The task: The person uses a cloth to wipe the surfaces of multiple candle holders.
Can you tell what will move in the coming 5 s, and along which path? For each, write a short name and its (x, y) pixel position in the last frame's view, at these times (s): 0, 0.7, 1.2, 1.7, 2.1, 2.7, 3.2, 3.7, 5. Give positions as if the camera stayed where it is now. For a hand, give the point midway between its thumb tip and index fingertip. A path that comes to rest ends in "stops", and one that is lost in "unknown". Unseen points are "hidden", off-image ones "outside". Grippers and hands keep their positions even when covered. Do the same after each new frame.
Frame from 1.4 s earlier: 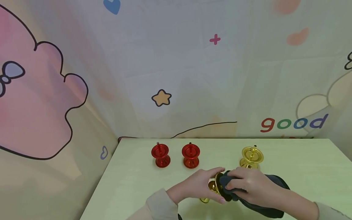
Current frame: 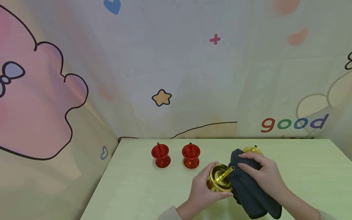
dark gray cloth: (251, 186) (244, 196) (249, 197) (245, 194) (248, 196) (239, 195) (242, 196) (239, 193) (236, 194)
left hand: (223, 172) (223, 170) (226, 175) (222, 169) (222, 173) (219, 168) (221, 173) (218, 166) (219, 167)
right hand: (237, 156) (226, 165) (229, 168) (233, 163) (232, 168) (229, 166) (228, 169) (229, 163) (227, 163)

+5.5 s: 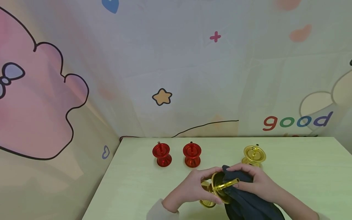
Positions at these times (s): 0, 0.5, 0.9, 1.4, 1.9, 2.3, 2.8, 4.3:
gold candle holder: (217, 188) (208, 166) (209, 162) (210, 164) (215, 175) (214, 172) (217, 177) (218, 171)
dark gray cloth: (247, 198) (243, 183) (234, 188) (233, 191) (241, 195) (242, 194) (243, 197) (243, 194)
left hand: (221, 178) (208, 156) (207, 153) (209, 155) (212, 160) (209, 158) (211, 158) (212, 159)
right hand: (229, 171) (236, 157) (227, 165) (222, 171) (229, 169) (231, 168) (235, 173) (233, 172)

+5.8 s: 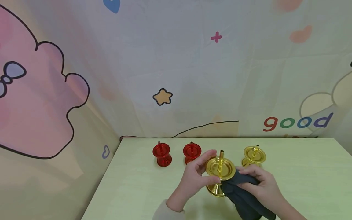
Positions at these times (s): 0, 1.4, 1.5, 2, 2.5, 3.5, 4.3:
gold candle holder: (219, 174) (224, 177) (224, 173) (223, 153) (223, 152) (220, 156) (219, 156)
dark gray cloth: (245, 195) (254, 194) (256, 190) (273, 187) (279, 188) (280, 191) (284, 190)
left hand: (217, 158) (221, 162) (221, 158) (220, 144) (221, 144) (219, 148) (220, 153)
right hand: (236, 173) (244, 170) (247, 167) (265, 162) (271, 163) (272, 165) (275, 164)

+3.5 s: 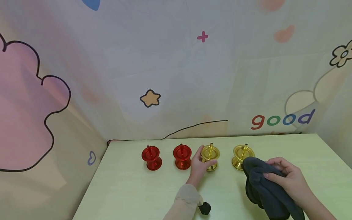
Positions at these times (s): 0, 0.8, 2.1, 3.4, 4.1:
gold candle holder: (243, 156) (243, 156) (245, 157) (249, 163) (246, 164)
dark gray cloth: (268, 189) (272, 188) (290, 191) (287, 173) (273, 178)
left hand: (209, 149) (210, 154) (241, 149) (246, 157) (247, 159)
right hand: (260, 164) (263, 163) (284, 166) (275, 148) (257, 151)

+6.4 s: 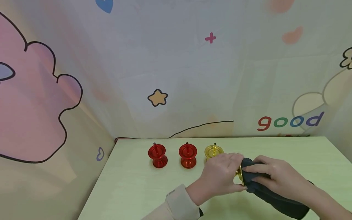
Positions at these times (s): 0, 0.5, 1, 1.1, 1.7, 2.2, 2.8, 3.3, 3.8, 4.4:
gold candle holder: (240, 173) (237, 172) (234, 171) (235, 172) (228, 174) (228, 175) (229, 177) (223, 177) (223, 178) (221, 171)
dark gray cloth: (272, 191) (273, 191) (265, 186) (265, 186) (264, 188) (264, 189) (258, 188) (257, 190) (249, 189) (257, 181)
left hand: (243, 168) (242, 169) (238, 168) (238, 167) (237, 170) (237, 172) (235, 170) (231, 173) (229, 172) (223, 165)
right hand: (244, 171) (243, 172) (240, 170) (240, 168) (239, 174) (238, 174) (235, 171) (233, 178) (231, 172) (244, 151)

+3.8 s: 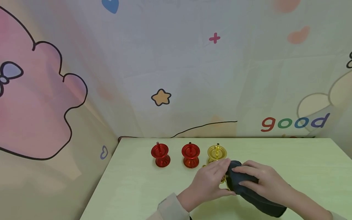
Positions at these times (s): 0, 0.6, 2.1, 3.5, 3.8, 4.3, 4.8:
gold candle holder: (225, 178) (224, 171) (226, 179) (229, 173) (229, 183) (229, 174) (227, 185)
dark gray cloth: (252, 189) (260, 182) (249, 193) (249, 193) (256, 196) (251, 194) (256, 197)
left hand: (232, 173) (226, 165) (227, 166) (230, 171) (233, 177) (228, 170) (231, 176)
right hand: (235, 172) (247, 152) (237, 165) (239, 165) (241, 169) (241, 165) (240, 169)

